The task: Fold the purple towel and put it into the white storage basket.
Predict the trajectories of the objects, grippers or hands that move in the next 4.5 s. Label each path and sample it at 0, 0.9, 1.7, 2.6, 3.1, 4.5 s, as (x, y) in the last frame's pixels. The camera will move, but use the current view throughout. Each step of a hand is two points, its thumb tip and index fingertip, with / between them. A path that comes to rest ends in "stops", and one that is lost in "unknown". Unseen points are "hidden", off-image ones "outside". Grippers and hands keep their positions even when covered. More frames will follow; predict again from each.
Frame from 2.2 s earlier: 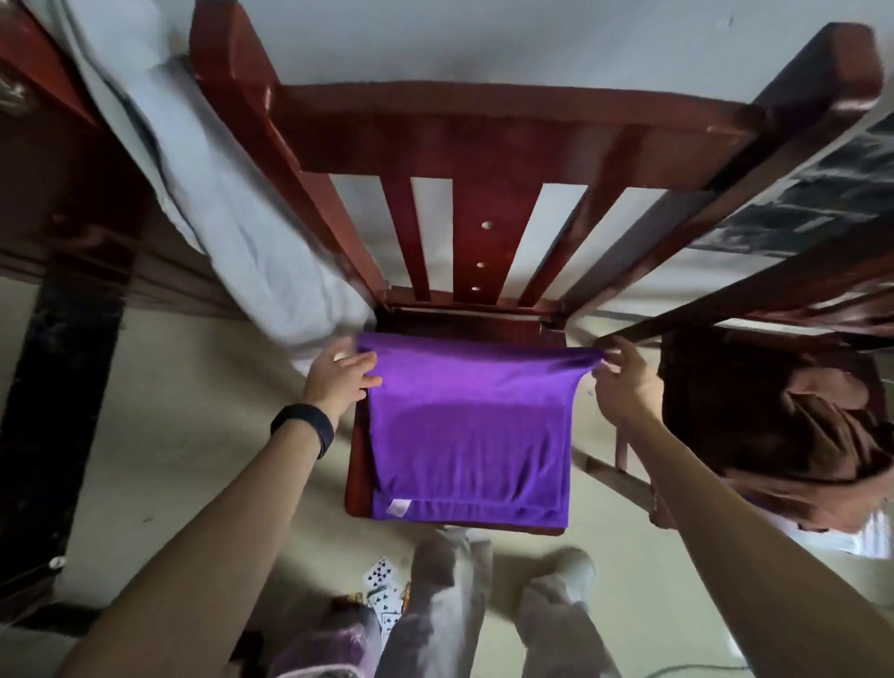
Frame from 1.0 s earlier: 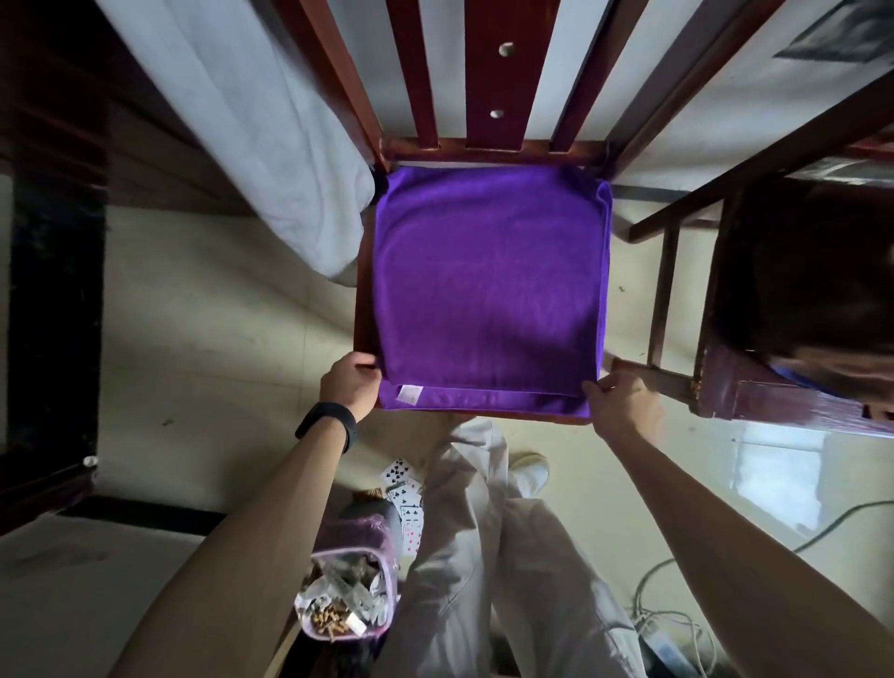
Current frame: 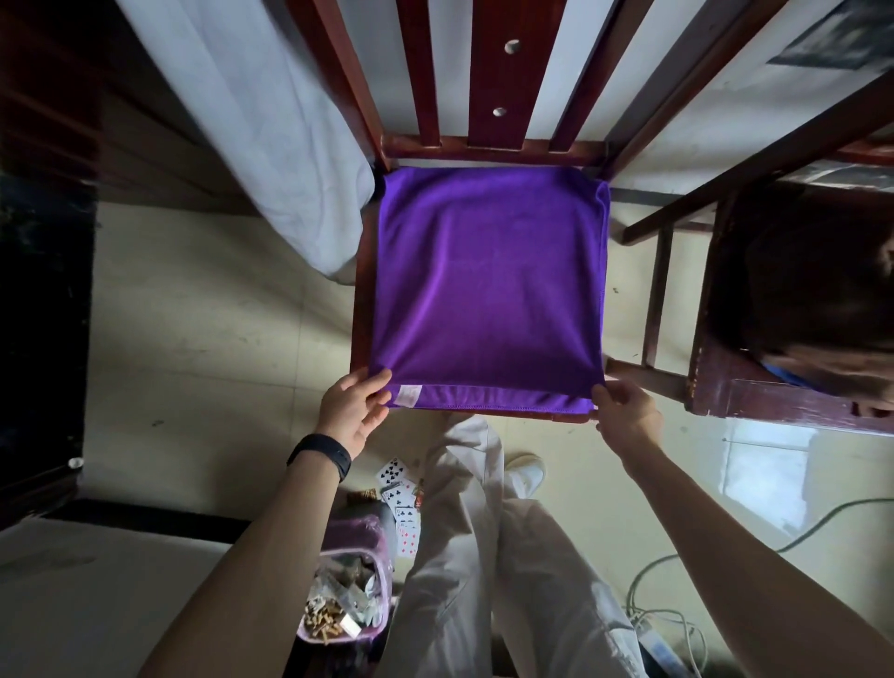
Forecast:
purple towel: (490, 289) (490, 294) (493, 296) (596, 521) (544, 488) (479, 345)
left hand: (392, 375)/(383, 370) (393, 391)/(385, 395) (400, 391)/(391, 402) (307, 445)/(279, 438) (236, 448)/(223, 442) (318, 485)/(338, 462)
right hand: (597, 387)/(594, 389) (582, 404)/(598, 405) (593, 405)/(590, 408) outside (853, 508)/(876, 499) (618, 451)/(610, 444)

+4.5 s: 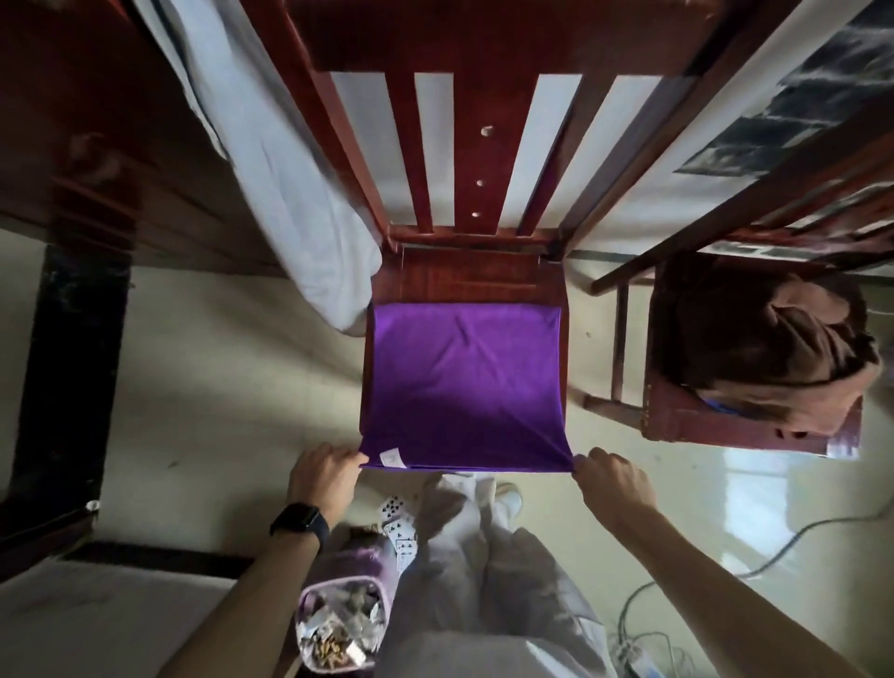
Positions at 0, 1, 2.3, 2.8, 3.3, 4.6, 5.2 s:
purple towel: (467, 386) (463, 349) (471, 351) (480, 346) (477, 353) (485, 367) (486, 362)
left hand: (339, 503)/(356, 484) (375, 305)/(373, 309) (435, 336)/(425, 299) (464, 367)/(445, 331) (449, 439)/(445, 442) (444, 331)/(442, 333) (444, 319)/(437, 320)
right hand: (578, 468)/(573, 463) (557, 306)/(558, 308) (512, 351)/(534, 318) (525, 426)/(537, 420) (525, 429)/(531, 429) (530, 339)/(533, 331) (533, 330)/(536, 325)

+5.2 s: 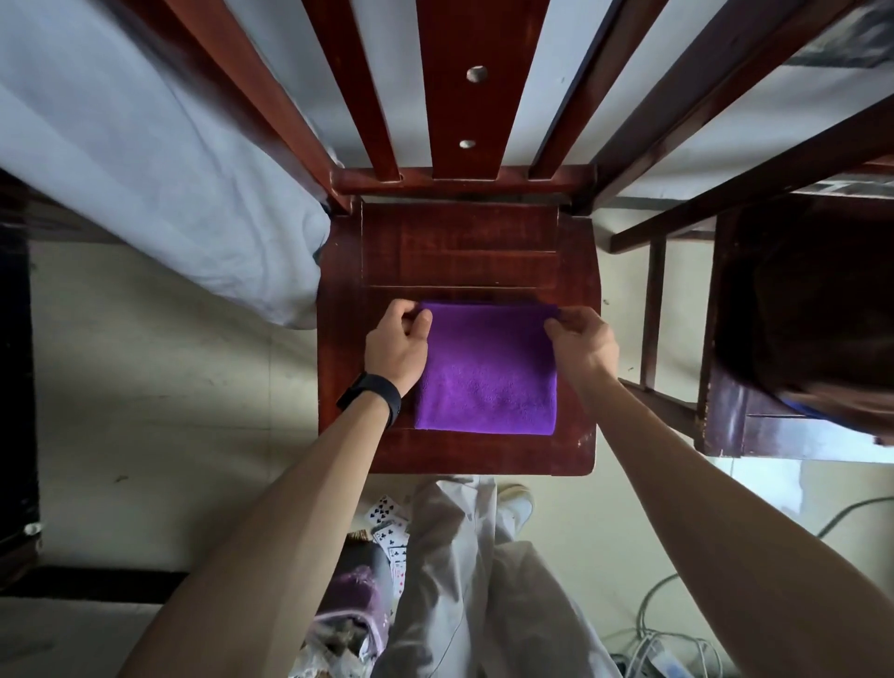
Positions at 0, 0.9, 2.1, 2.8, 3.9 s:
purple towel: (487, 368) (486, 361) (586, 508) hidden hidden
left hand: (425, 310)/(417, 310) (466, 371)/(451, 315) (519, 464)/(528, 441) unknown
right hand: (554, 319)/(556, 311) (494, 368)/(521, 321) (655, 547)/(657, 506) unknown

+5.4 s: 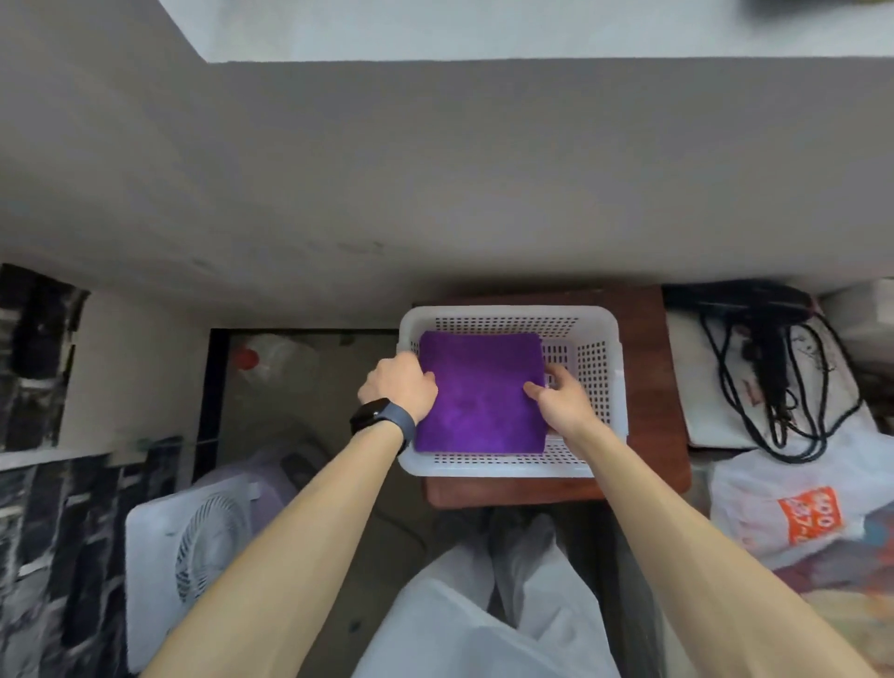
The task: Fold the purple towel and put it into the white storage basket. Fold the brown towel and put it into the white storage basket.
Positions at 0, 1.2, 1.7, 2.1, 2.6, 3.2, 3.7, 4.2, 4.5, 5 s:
left hand: (430, 369)/(417, 369) (453, 414)/(453, 351) (383, 573)/(346, 531) outside outside outside outside outside outside outside
right hand: (527, 382)/(532, 365) (480, 396)/(491, 354) (461, 527)/(434, 498) outside outside outside outside outside outside unknown

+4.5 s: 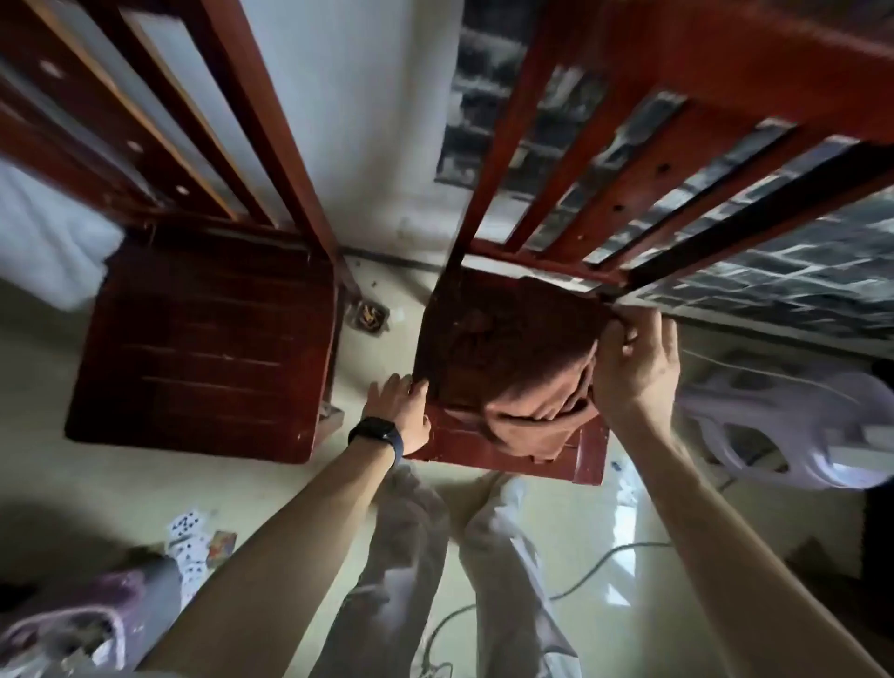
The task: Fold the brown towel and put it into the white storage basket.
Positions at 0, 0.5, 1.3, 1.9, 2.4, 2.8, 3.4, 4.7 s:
brown towel: (524, 366) (636, 432) (307, 625) (14, 488) (12, 427) (16, 392) (1, 388) outside
left hand: (424, 414)/(423, 379) (679, 510)/(644, 363) outside unknown
right hand: (621, 328)/(617, 325) outside unknown

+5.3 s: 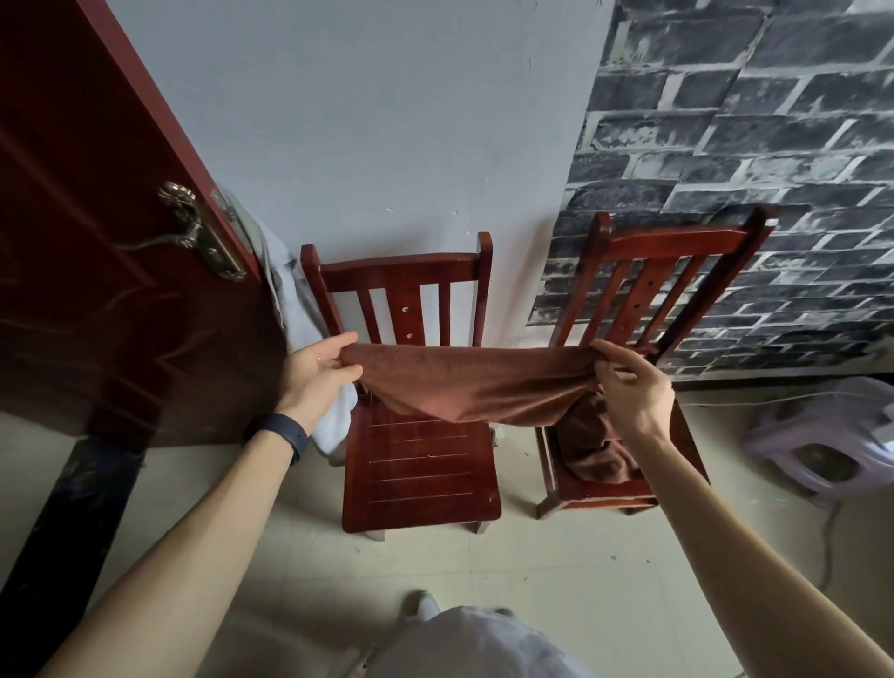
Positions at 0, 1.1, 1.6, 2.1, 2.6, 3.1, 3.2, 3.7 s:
brown towel: (472, 383) (416, 450) (419, 439) (423, 448) stops
left hand: (359, 373)/(355, 337) (339, 422)/(340, 422) (360, 397)/(363, 400) (368, 475)/(359, 469) (364, 511)/(356, 519) (367, 532)/(367, 537) (368, 537)/(369, 538) (363, 526)/(363, 525)
right hand: (602, 365)/(599, 342) (502, 425)/(492, 413) (483, 392)/(480, 382) (477, 476)/(483, 473) (486, 513)/(495, 516) (495, 523)/(499, 527) (491, 521)/(502, 524) (500, 522)/(497, 522)

